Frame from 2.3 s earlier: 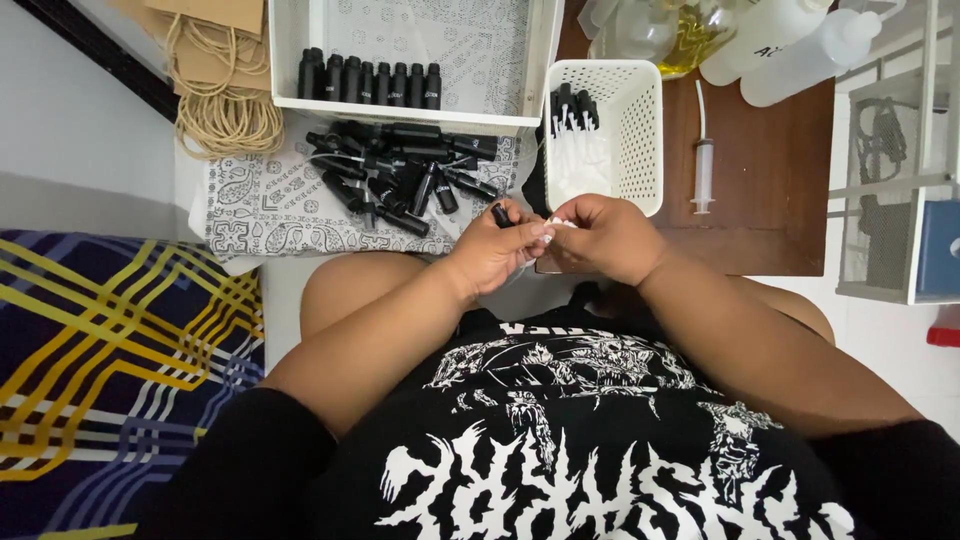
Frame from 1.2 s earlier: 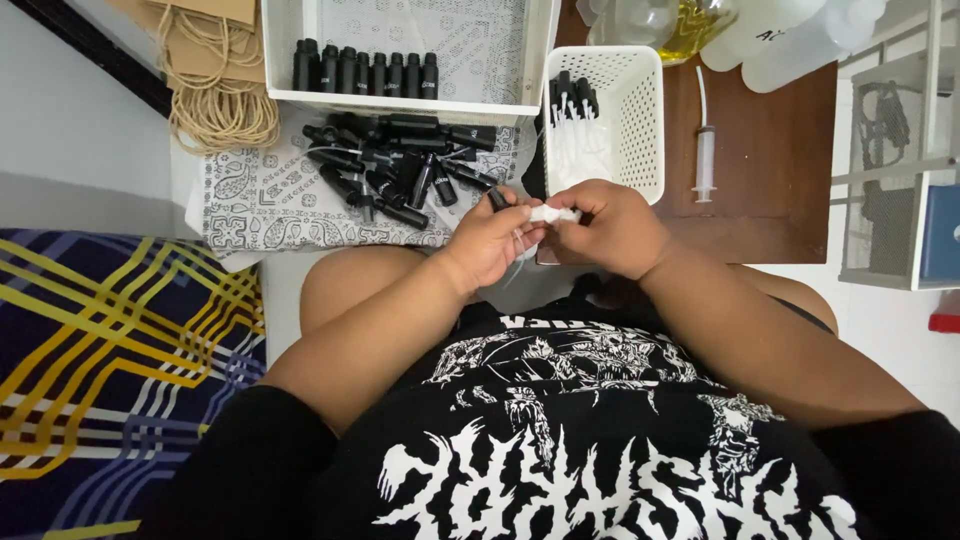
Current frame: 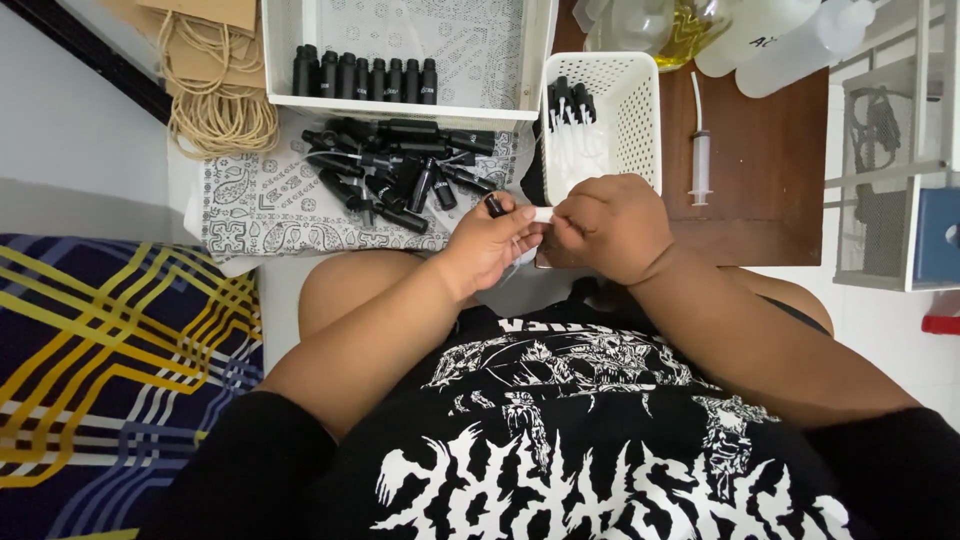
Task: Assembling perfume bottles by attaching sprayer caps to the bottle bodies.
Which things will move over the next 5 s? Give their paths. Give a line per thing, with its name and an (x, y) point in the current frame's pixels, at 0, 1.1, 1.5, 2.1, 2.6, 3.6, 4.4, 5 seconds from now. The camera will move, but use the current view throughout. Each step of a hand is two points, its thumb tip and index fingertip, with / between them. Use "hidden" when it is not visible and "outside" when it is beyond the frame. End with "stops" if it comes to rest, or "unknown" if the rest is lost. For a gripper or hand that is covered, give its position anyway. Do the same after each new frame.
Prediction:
black sprayer pump with dip tube: (495, 207) (502, 211) (500, 220) (494, 208) (503, 214) (517, 211) (539, 212) (544, 224)
small twisted white tissue: (549, 214) (552, 224) (556, 228) (602, 199) (563, 217) hidden hidden (544, 204)
left hand: (532, 211)/(510, 210) (534, 208)/(519, 215) (544, 225)/(514, 222) (535, 213)/(508, 208) (537, 220)/(519, 213) (531, 221)/(527, 209) (534, 212)/(546, 205) (541, 220)/(551, 215)
right hand: (557, 216)/(562, 215) (559, 224)/(558, 220) (558, 224)/(557, 227) (607, 196)/(616, 182) (540, 234)/(542, 215) (633, 187)/(636, 168) (602, 203)/(588, 188) (560, 210)/(556, 204)

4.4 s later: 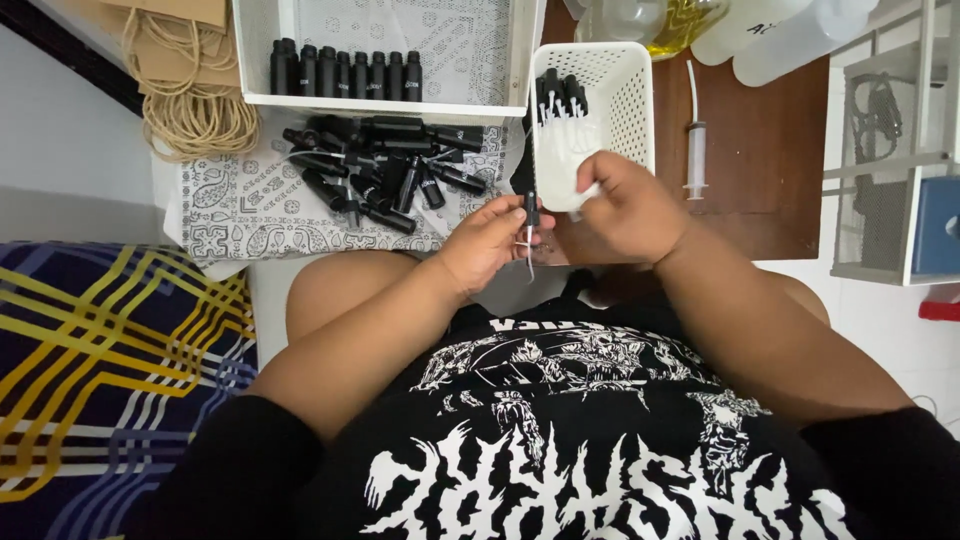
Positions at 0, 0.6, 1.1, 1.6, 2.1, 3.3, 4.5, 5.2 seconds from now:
black sprayer pump with dip tube: (531, 212) (535, 223) (513, 189) (517, 185) (575, 87) hidden hidden hidden
small twisted white tissue: hidden (535, 204) (549, 240) hidden hidden (740, 122) (730, 155) (730, 155)
left hand: (525, 212)/(538, 204) (533, 220)/(543, 214) (505, 192)/(521, 178) (497, 192)/(526, 193) (513, 209)/(549, 204) (514, 214)/(548, 210) (405, 195)/(381, 180) (417, 199)/(390, 186)
right hand: (594, 202)/(581, 186) (551, 210)/(548, 203) (557, 230)/(541, 227) (558, 223)/(547, 222) (601, 129)/(597, 135) (738, 155)/(745, 125) (831, 164)/(841, 152) (959, 252)/(941, 271)

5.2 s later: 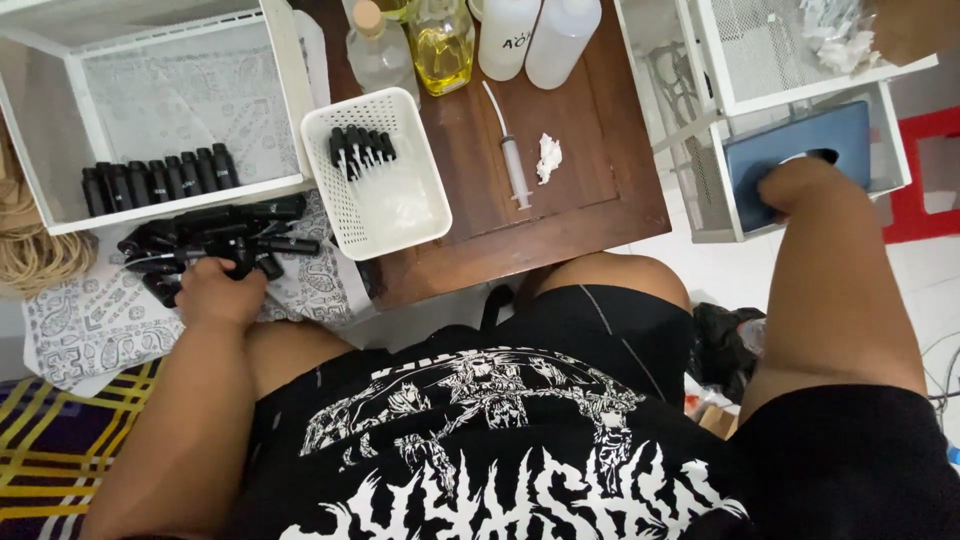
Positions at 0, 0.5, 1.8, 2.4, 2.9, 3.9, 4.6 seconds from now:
crumpled white tissue wad: hidden (832, 34) (521, 237) (492, 281) (385, 395) (328, 430) (301, 410)
black perfume bottle body: (243, 264) (238, 259) (243, 269) (325, 328) (401, 363) (361, 368) (334, 375)
left hand: (254, 275)/(233, 268) (255, 264)/(233, 264) (239, 270)/(228, 250) (293, 297)/(340, 277) (390, 330)/(418, 316) (349, 333)/(379, 308) (323, 330)/(347, 336)
right hand: (785, 195)/(779, 216) (839, 55)/(845, 36) (520, 238)/(513, 219) (502, 299)/(485, 254) (392, 402)/(378, 406) (345, 437)/(348, 426) (315, 411)/(312, 409)

